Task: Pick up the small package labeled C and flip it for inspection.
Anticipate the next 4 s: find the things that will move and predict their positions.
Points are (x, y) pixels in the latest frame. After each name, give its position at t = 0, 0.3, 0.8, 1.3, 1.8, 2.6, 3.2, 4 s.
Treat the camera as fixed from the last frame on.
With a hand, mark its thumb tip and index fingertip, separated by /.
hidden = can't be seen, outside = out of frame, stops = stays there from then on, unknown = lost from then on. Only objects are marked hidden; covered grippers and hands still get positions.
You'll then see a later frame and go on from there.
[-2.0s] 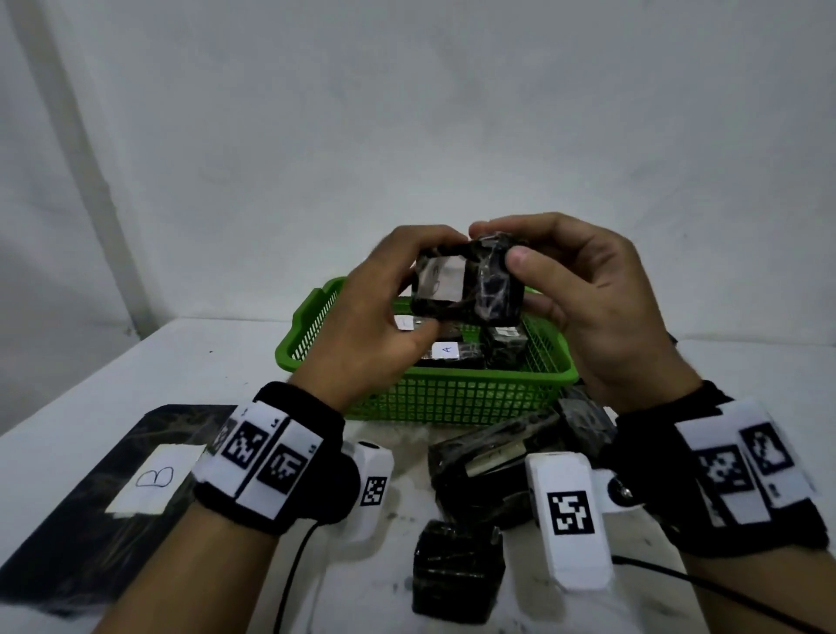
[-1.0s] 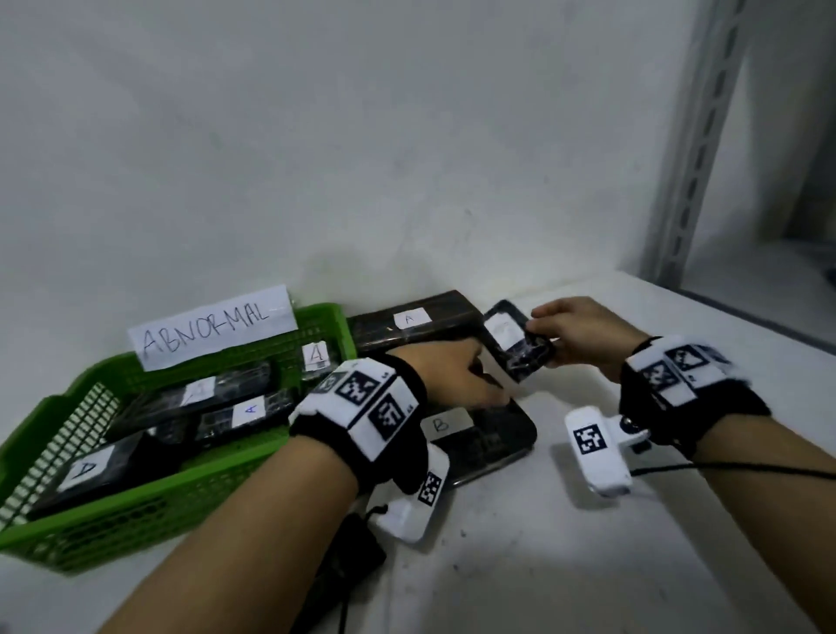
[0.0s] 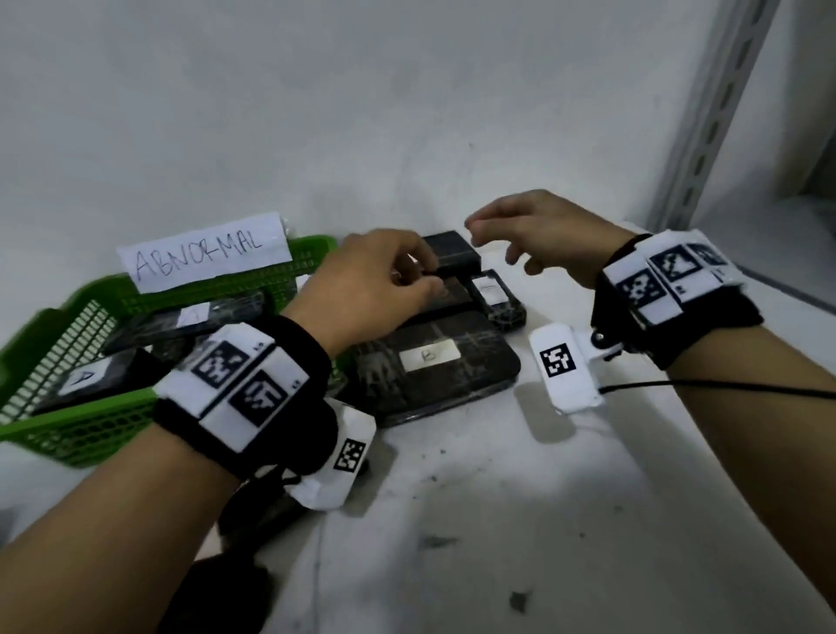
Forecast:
small black package labeled C: (222, 595) (222, 595) (178, 593) (93, 368) (152, 312) (147, 349) (133, 336) (126, 320)
left hand: (445, 278)/(441, 272) (249, 348)/(255, 353) (123, 608)/(128, 589) (20, 383)/(34, 361) (98, 337)/(99, 289) (112, 365)/(101, 340) (93, 349)/(85, 314) (65, 322)/(100, 317)
right hand: (469, 224)/(463, 228) (287, 324)/(302, 336) (133, 630)/(166, 592) (84, 402)/(51, 333) (127, 307)/(127, 263) (125, 354)/(121, 319) (106, 312)/(119, 333) (98, 346)/(110, 285)

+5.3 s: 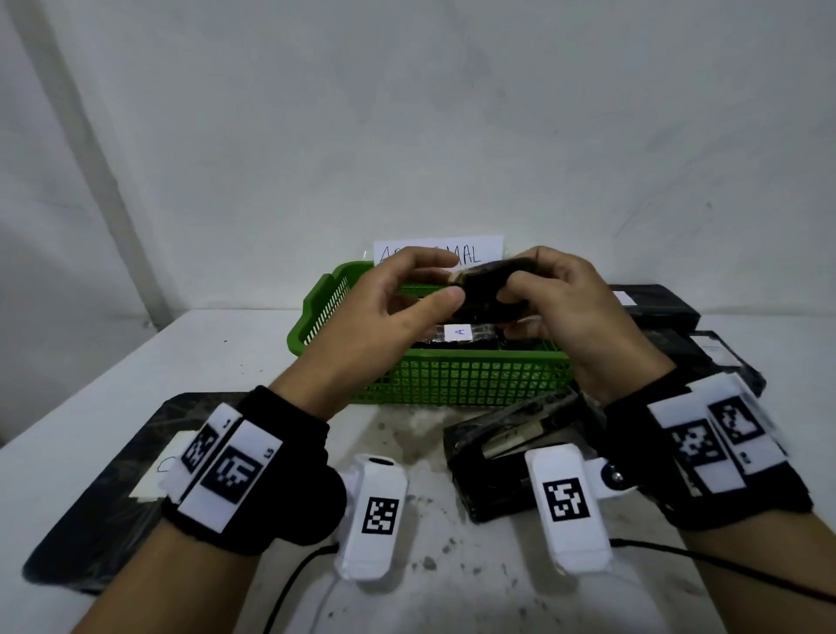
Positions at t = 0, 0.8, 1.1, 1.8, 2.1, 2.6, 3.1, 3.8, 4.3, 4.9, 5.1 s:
small black package labeled C: (492, 289) (477, 292) (480, 296) (470, 304) (485, 297) (486, 301) (480, 305) (467, 286) (482, 307) (438, 300) (418, 283)
left hand: (456, 288)/(462, 261) (447, 303)/(455, 258) (459, 303)/(459, 257) (466, 294)/(457, 283) (478, 308)/(458, 271) (468, 333)/(470, 270) (452, 308)/(452, 284) (461, 297)/(448, 257) (480, 332)/(475, 278) (401, 274)/(425, 259) (360, 259)/(380, 241)
right hand: (498, 289)/(493, 279) (477, 288)/(479, 267) (469, 296)/(462, 264) (481, 303)/(469, 230) (479, 301)/(480, 253) (488, 296)/(467, 277) (493, 290)/(475, 234) (473, 310)/(458, 259) (490, 298)/(495, 265) (428, 294)/(448, 273) (414, 281)/(426, 262)

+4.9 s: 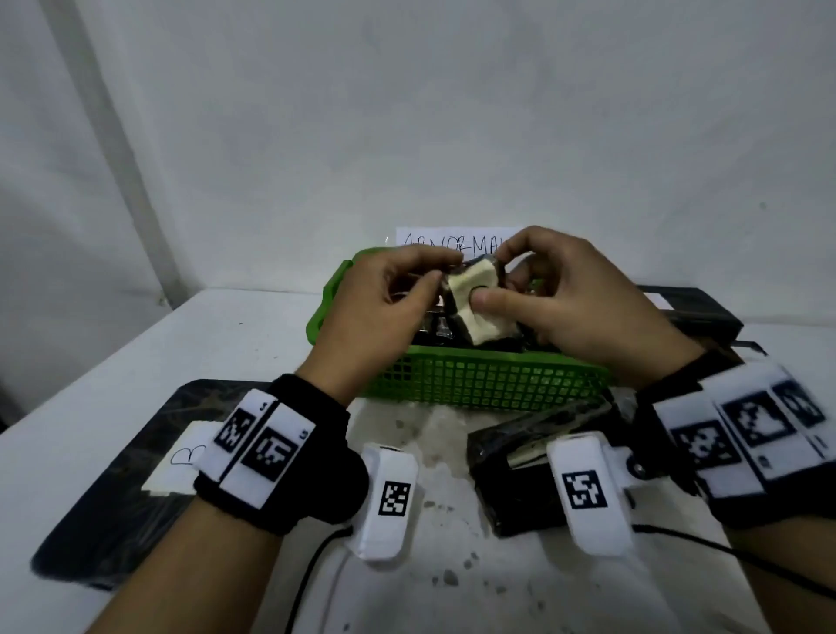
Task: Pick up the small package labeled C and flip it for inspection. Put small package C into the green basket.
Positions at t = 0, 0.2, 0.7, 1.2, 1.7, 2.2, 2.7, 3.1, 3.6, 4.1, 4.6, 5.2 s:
small black package labeled C: (479, 302) (451, 277) (433, 338) (432, 338) (437, 343) stops
long black package with yellow A label: (536, 434) (536, 434) (536, 434) (536, 434) (536, 434) (533, 435) (485, 311) (489, 275) (490, 295) (479, 276) (486, 278) (497, 278)
left hand: (435, 269)/(462, 253) (388, 248)/(411, 230) (405, 312)/(409, 298) (409, 319)/(408, 305) (414, 268)/(407, 276) (519, 464)/(493, 429) (427, 306)/(423, 277) (451, 256)/(438, 235) (469, 303)/(437, 278) (457, 271)/(426, 254) (471, 286)/(447, 265) (464, 275)/(446, 257)
right hand: (466, 294)/(487, 270) (445, 274)/(458, 254) (442, 339)/(441, 325) (433, 341)/(457, 342) (462, 274)/(487, 285) (567, 451)/(558, 419) (567, 316)/(567, 297) (516, 261)/(534, 231) (513, 296)/(523, 272) (501, 275)/(524, 255) (506, 281)/(520, 258) (525, 270)/(532, 240)

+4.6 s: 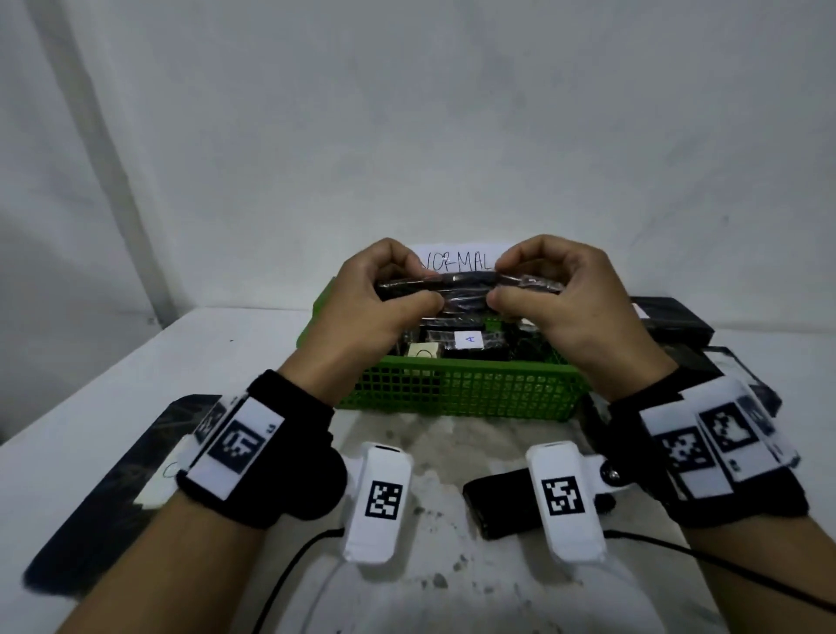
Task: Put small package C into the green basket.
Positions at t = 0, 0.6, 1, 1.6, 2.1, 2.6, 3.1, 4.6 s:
long black package with yellow A label: (466, 290) (477, 290) (474, 282) (476, 281) (467, 285) (488, 269) (490, 295) (473, 258)
left hand: (451, 297)/(429, 278) (445, 288)/(429, 272) (436, 280)/(428, 267) (437, 271)/(426, 259) (438, 295)/(412, 268) (455, 295)/(455, 238) (506, 329)/(501, 264) (461, 322)/(450, 266)
right hand: (485, 293)/(496, 271) (502, 283)/(508, 255) (499, 273)/(512, 253) (495, 280)/(525, 274) (499, 290)/(506, 275) (514, 274)/(527, 257) (504, 304)/(479, 231) (496, 241)/(450, 235)

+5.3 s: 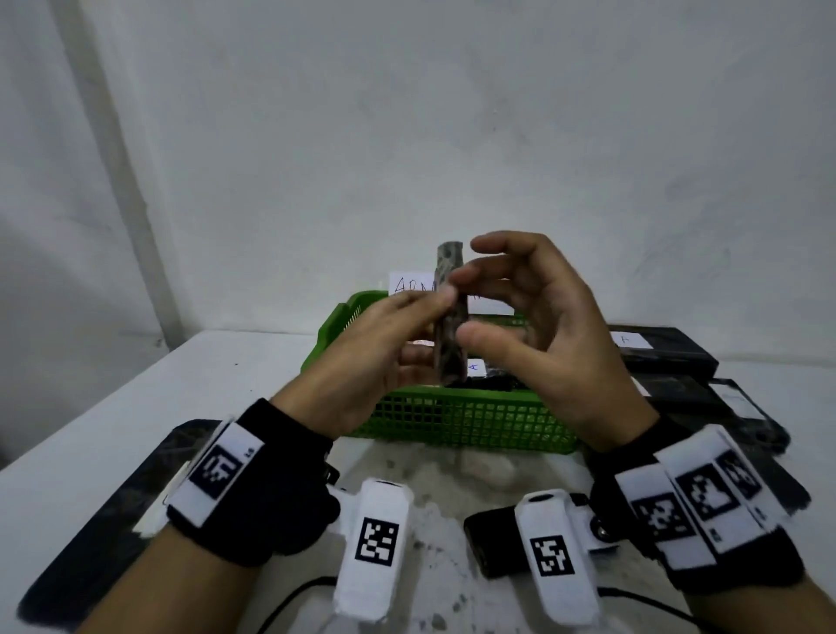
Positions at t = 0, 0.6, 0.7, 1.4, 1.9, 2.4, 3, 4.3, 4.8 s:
long black package with yellow A label: (451, 314) (480, 327) (480, 313) (477, 312) (445, 305) (444, 382) hidden (501, 325) (493, 355)
left hand: (461, 290)/(468, 308) (478, 377)/(476, 317) (473, 368)/(472, 309) (462, 362)/(463, 298) (426, 305)/(400, 270) (395, 361)/(402, 357) (399, 365)/(397, 394) (452, 325)/(448, 355) (451, 361)/(426, 389)
right hand: (462, 323)/(477, 255) (474, 303)/(479, 291) (481, 305)/(475, 286) (508, 280)/(480, 278) (490, 327)/(480, 311) (458, 388)/(441, 386) (450, 390)/(442, 392) (520, 289)/(536, 295) (537, 349)/(533, 344)

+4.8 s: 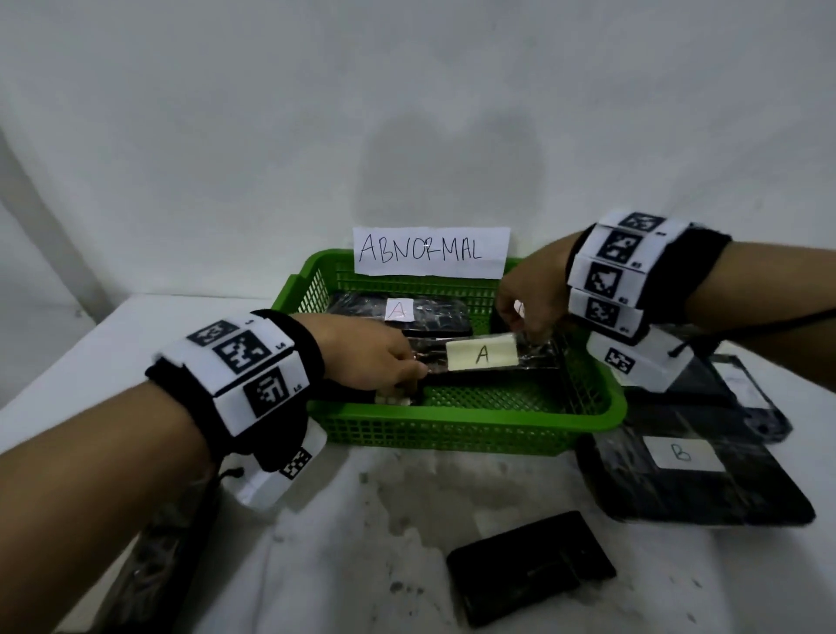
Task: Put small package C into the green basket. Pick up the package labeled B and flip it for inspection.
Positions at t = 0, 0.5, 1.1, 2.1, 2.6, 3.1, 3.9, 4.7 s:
long black package with yellow A label: (483, 354) (489, 381) (487, 375) (490, 392) (490, 392) (490, 392) (490, 392) hidden
large flat black package labeled B: (137, 575) (137, 575) (137, 575) outside (429, 367) (524, 353) (535, 379) (516, 405)
left hand: (432, 365)/(403, 392) (432, 371)/(398, 400) (422, 348)/(396, 376) outside (342, 328)/(290, 253) (463, 345)/(417, 276) (434, 342)/(438, 290) (424, 380)/(412, 314)
right hand: (532, 333)/(527, 326) (485, 379)/(487, 360) (438, 365)/(456, 345) outside/(115, 364) (525, 348)/(526, 300) (571, 349)/(581, 302) (661, 319)/(596, 294) (563, 348)/(603, 271)

